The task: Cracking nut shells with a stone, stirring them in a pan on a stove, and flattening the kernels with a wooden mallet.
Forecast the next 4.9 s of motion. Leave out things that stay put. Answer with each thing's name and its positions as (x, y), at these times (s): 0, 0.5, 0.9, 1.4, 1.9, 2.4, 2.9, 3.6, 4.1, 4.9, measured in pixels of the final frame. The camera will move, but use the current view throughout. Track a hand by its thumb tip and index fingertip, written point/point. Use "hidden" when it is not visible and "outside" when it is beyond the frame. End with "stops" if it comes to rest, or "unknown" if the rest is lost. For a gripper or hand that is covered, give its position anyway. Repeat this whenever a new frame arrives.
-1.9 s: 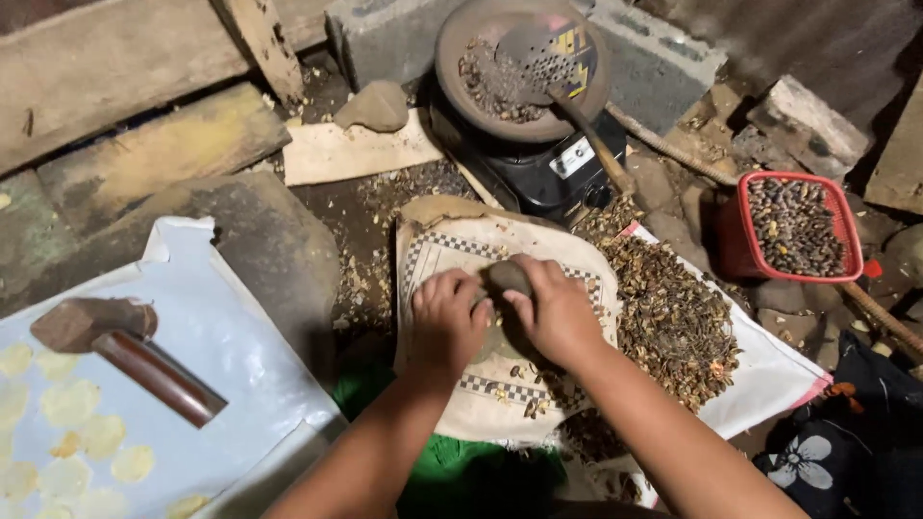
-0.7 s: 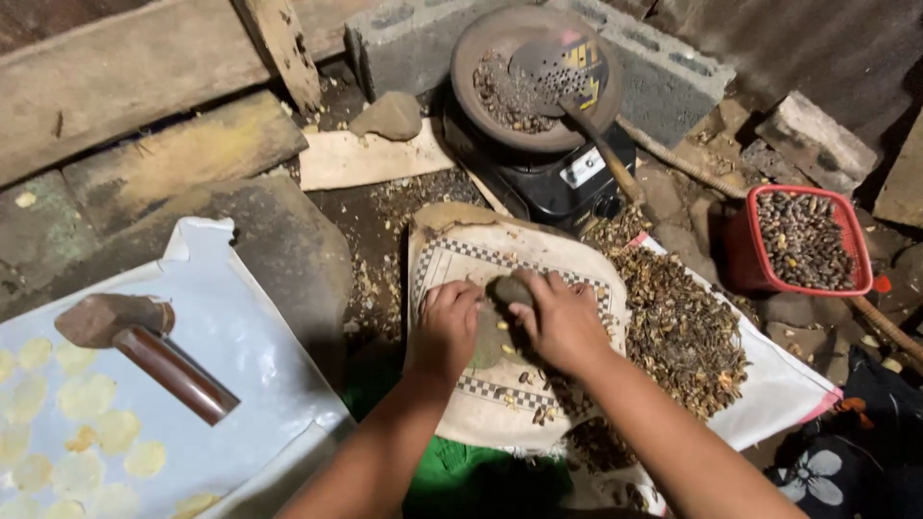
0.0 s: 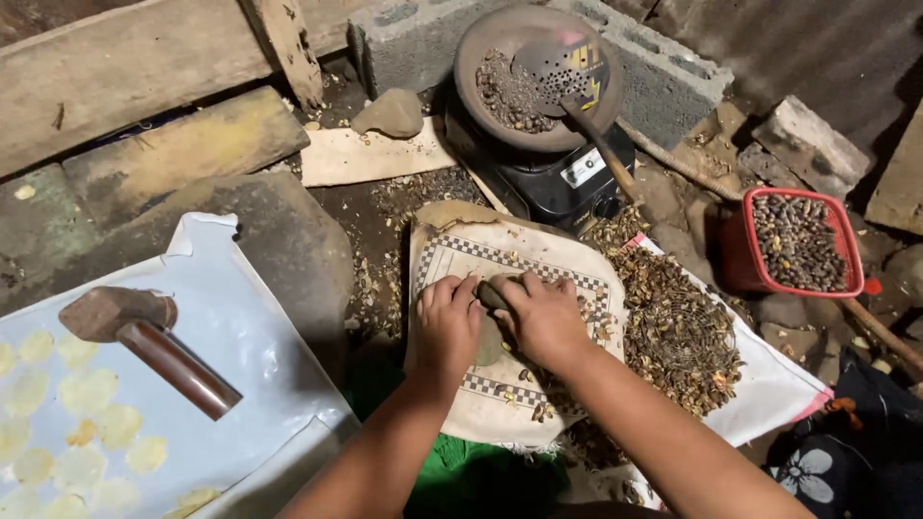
left hand: (479, 309)/(475, 283) (476, 306)/(476, 289) (494, 323)/(488, 302) (465, 317)/(470, 295) (467, 320)/(464, 291) (466, 310)/(471, 294) (461, 318)/(468, 298) (466, 318)/(460, 294) (456, 303)/(457, 289) (450, 299)/(454, 274)
right hand: (502, 307)/(504, 269) (505, 302)/(507, 272) (509, 309)/(514, 276) (513, 328)/(507, 295) (501, 322)/(498, 288) (505, 324)/(499, 294) (498, 307)/(501, 273) (490, 317)/(489, 279) (497, 312)/(495, 288) (489, 321)/(493, 284)

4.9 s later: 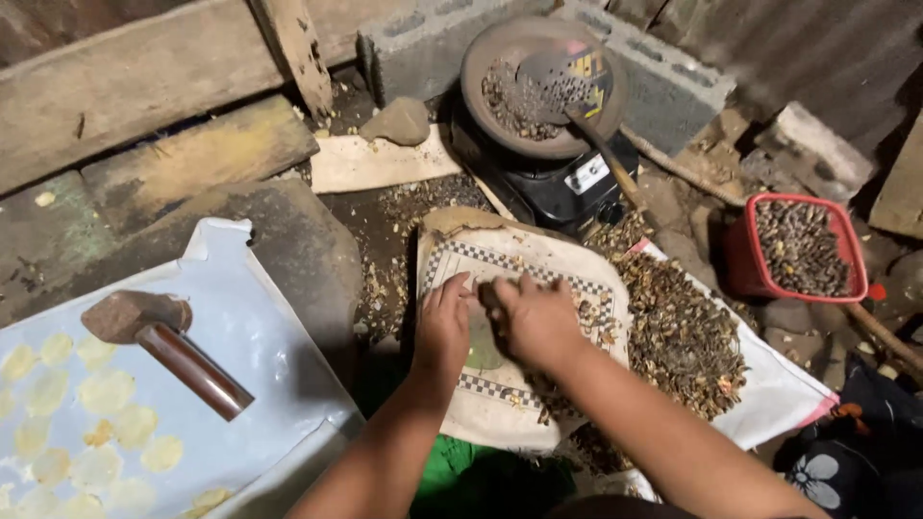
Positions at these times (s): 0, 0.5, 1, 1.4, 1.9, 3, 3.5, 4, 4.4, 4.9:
round dark cracking stone: (492, 296) (487, 294) (499, 283) (576, 283) (565, 286) stops
slotted metal ladle with wooden handle: (571, 111) (571, 111) (571, 111) (571, 111) hidden (600, 77) (557, 116) (580, 69) (577, 103) (577, 102)
left hand: (462, 297)/(467, 273) (455, 303)/(461, 279) (462, 312)/(473, 292) (421, 382)/(432, 359) outside unknown
right hand: (500, 320)/(504, 284) (493, 307)/(496, 275) (502, 309)/(506, 277) (584, 351)/(577, 297) (588, 389)/(581, 366) (635, 150)/(636, 137) (607, 155)/(597, 153) (628, 169)/(630, 138) (605, 221)/(605, 214) (554, 330)/(550, 324)

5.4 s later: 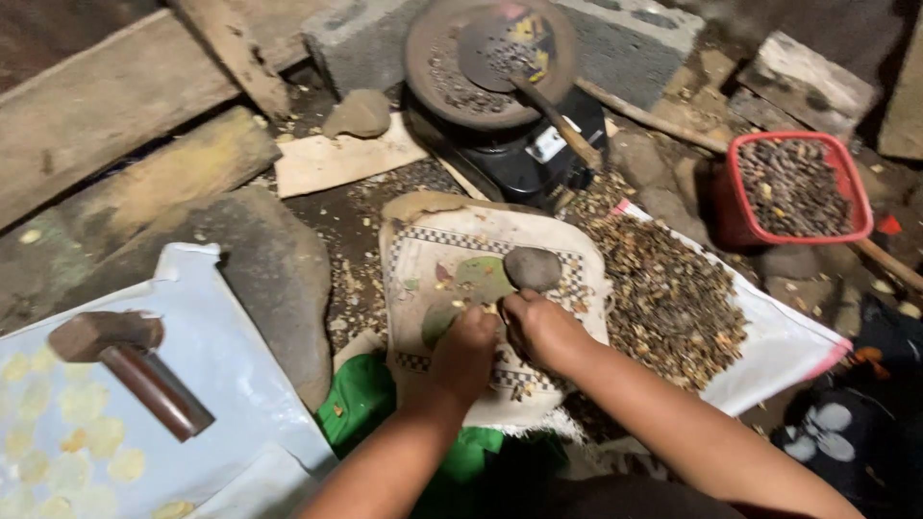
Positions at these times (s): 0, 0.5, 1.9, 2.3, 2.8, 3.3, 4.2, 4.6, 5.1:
round dark cracking stone: (532, 268) (532, 268) (528, 265) (534, 260) (540, 246) (546, 252) stops
handful of pale nut kernels: (499, 307) (499, 307) (499, 307) (499, 307) (499, 307) (485, 304) (460, 298) (449, 312) (316, 244)
left hand: (493, 334)/(493, 330) (491, 324)/(495, 320) (481, 294)/(495, 281) (490, 285)/(496, 272) (449, 278)/(450, 273) (446, 282)/(448, 271) (466, 299)/(463, 290) (450, 292)/(455, 291) (308, 214)/(332, 210)
right hand: (509, 326)/(509, 311) (509, 322)/(506, 320) (535, 292)/(516, 251) (524, 271)/(524, 244) (529, 271)/(523, 236) (487, 283)/(488, 272) (496, 308)/(496, 296) (490, 329)/(491, 324) (360, 260)/(365, 240)

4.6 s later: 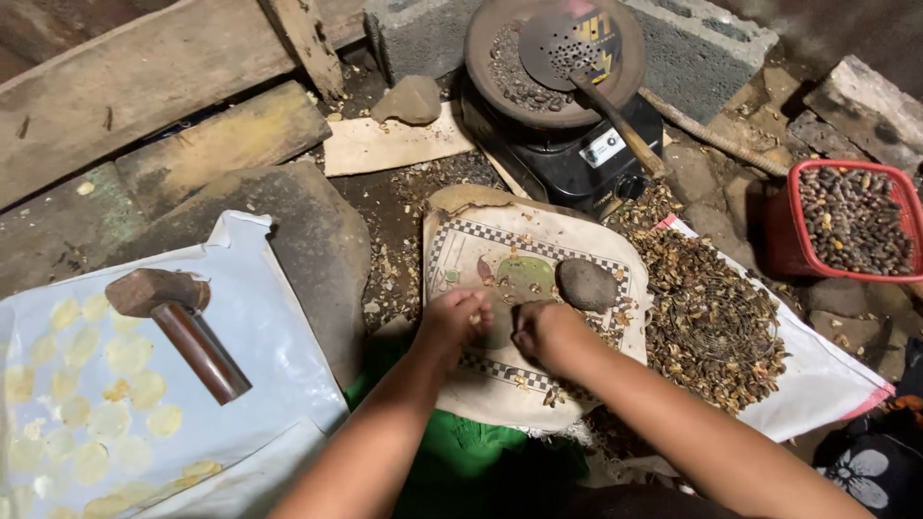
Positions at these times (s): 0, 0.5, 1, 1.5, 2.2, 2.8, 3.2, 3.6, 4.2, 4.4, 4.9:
mallet with brown wooden handle: (175, 320) (175, 320) (116, 279) (188, 203) (172, 257) (209, 256) (203, 241) (207, 250) (141, 233) (128, 229) (152, 233)
handful of pale nut kernels: (475, 316) (353, 239) (213, 290) (94, 333) stops
left hand: (480, 296)/(484, 295) (361, 206)/(383, 204) (86, 294)/(91, 286) (207, 263)/(207, 248) (127, 301)/(133, 278) (134, 279)/(133, 266) (140, 292)/(141, 286) (173, 282)/(184, 275) (91, 300)/(68, 286) (85, 293)/(85, 282) (145, 290)/(154, 270)
right hand: (519, 336)/(520, 331) (420, 255)/(425, 235) (156, 290)/(191, 272) (236, 226)/(268, 218) (217, 268)/(247, 239) (243, 272)/(274, 251) (242, 244)/(278, 227) (247, 261)/(279, 246) (181, 251)/(222, 251) (173, 247)/(215, 229) (191, 249)/(231, 242)

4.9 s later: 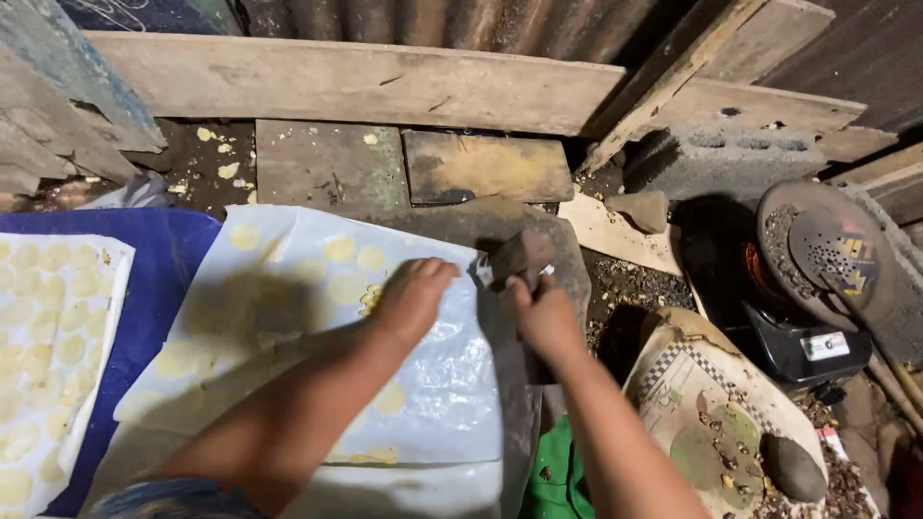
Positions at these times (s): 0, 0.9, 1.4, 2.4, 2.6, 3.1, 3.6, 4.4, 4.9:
mallet with brown wooden handle: (524, 265) (512, 247) (530, 244) (511, 222) (553, 214) (497, 233) (466, 240) (456, 232) (469, 225)
left hand: (434, 284)/(455, 273) (386, 296)/(388, 279) (441, 274)/(439, 272) (413, 263)/(427, 252) (446, 271)/(455, 249) (374, 273)/(376, 262) (403, 262)/(399, 257) (365, 273)/(368, 267) (402, 254)/(397, 245)
right hand: (511, 281)/(530, 287) (503, 271)/(520, 268) (513, 263)/(539, 256) (502, 241)/(528, 239) (518, 239)/(539, 230) (479, 258)/(509, 250) (460, 261)/(487, 255) (447, 256)/(476, 246) (466, 256)/(470, 260)

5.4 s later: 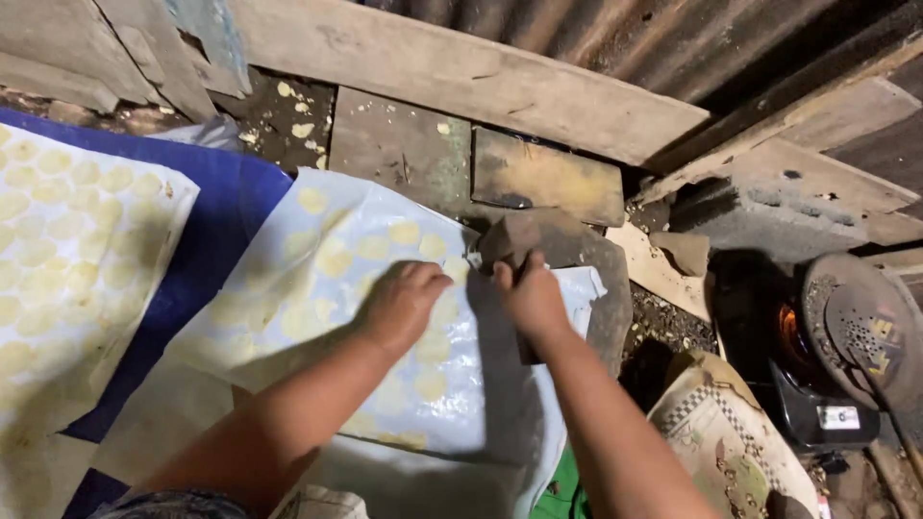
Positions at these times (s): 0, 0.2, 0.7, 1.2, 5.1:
slotted metal ladle with wooden handle: (858, 353) (858, 353) (858, 353) (858, 353) (911, 417)
mallet with brown wooden handle: (511, 248) (577, 220) (510, 271) (580, 262) (521, 344)
left hand: (434, 296)/(446, 287) (469, 286)/(476, 262) (386, 292)/(397, 284) (471, 294)/(476, 271) unknown
right hand: (503, 274)/(530, 262) (559, 245)/(576, 256) (499, 291)/(521, 294) (555, 292)/(576, 300) (878, 454)/(873, 440)

